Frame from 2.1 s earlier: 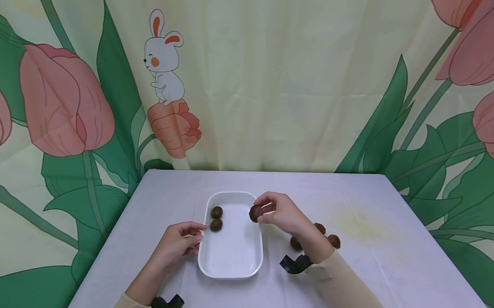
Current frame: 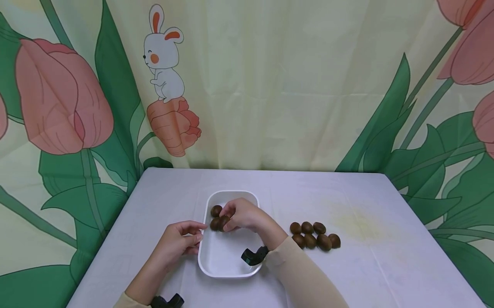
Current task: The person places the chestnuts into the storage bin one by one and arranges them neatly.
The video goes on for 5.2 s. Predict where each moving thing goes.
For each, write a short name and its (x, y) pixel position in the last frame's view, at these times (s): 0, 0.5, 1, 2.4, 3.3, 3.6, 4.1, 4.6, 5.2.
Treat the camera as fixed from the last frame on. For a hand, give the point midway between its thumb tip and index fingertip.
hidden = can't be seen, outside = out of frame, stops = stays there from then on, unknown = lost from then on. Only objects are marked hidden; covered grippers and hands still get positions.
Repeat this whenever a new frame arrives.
brown chestnut: (224, 222) (222, 228) (223, 231) (216, 236) stops
right hand: (225, 227) (225, 231) (227, 232) (223, 233) (228, 225) (229, 224) (237, 222) (257, 223) (281, 227)

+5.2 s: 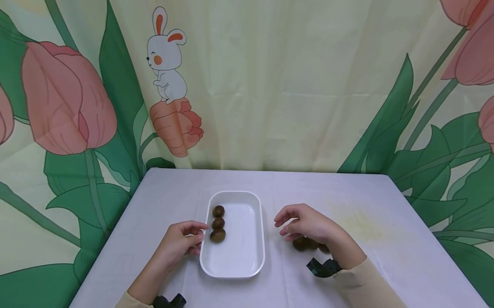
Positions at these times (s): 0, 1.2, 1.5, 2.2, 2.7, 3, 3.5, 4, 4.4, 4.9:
brown chestnut: (337, 242) (337, 242) (337, 242) (336, 241) (337, 243) (337, 242) (338, 239) (338, 237) (335, 232) (326, 227)
right hand: (283, 228) (327, 226) (335, 227) (339, 237) (337, 238) (338, 239) (338, 237) (339, 235) (337, 230) (327, 226)

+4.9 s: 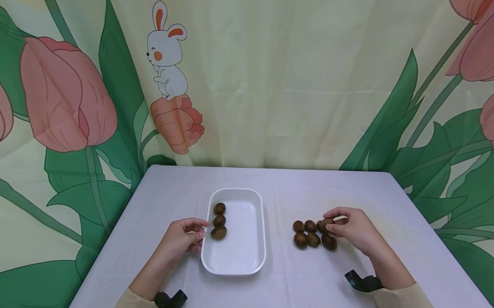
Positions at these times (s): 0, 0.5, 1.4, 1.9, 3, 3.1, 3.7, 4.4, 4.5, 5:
brown chestnut: (328, 226) (311, 223) (276, 222) (263, 223) (236, 235) (234, 238) (228, 243) (222, 247) (221, 247) (217, 248)
right hand: (329, 224) (313, 222) (277, 222) (264, 223) (235, 237) (234, 240) (230, 245) (229, 247) (229, 247) (224, 249)

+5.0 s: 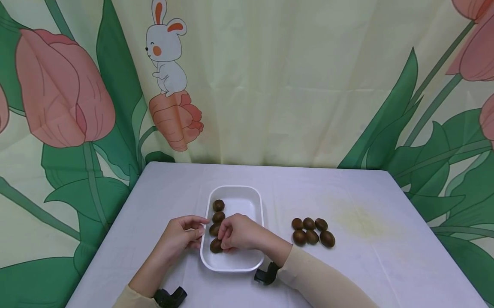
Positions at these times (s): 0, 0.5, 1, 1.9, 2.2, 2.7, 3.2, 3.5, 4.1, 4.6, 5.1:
right hand: (224, 246) (221, 248) (226, 242) (256, 220) (275, 216) (302, 211) (318, 213) (323, 214) (325, 220) stops

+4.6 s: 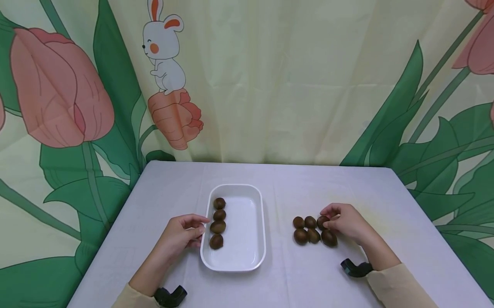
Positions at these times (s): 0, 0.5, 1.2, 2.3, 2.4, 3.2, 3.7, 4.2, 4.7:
brown chestnut: (323, 222) (324, 220) (313, 214) (280, 213) (277, 214) (250, 215) (237, 214) (222, 223) (219, 238)
right hand: (326, 222) (328, 219) (317, 213) (283, 212) (280, 212) (252, 214) (238, 213) (223, 224) (221, 237)

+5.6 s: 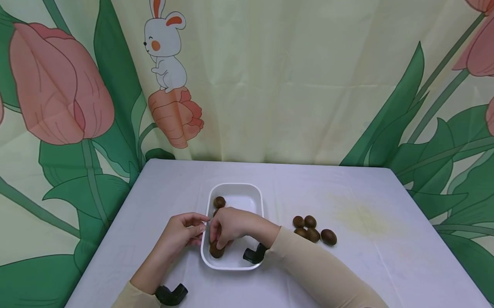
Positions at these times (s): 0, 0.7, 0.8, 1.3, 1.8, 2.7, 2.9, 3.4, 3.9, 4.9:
right hand: (219, 247) (220, 244) (220, 243) (224, 234) (236, 227) (273, 221) (281, 220) (299, 223) (323, 224) (331, 238)

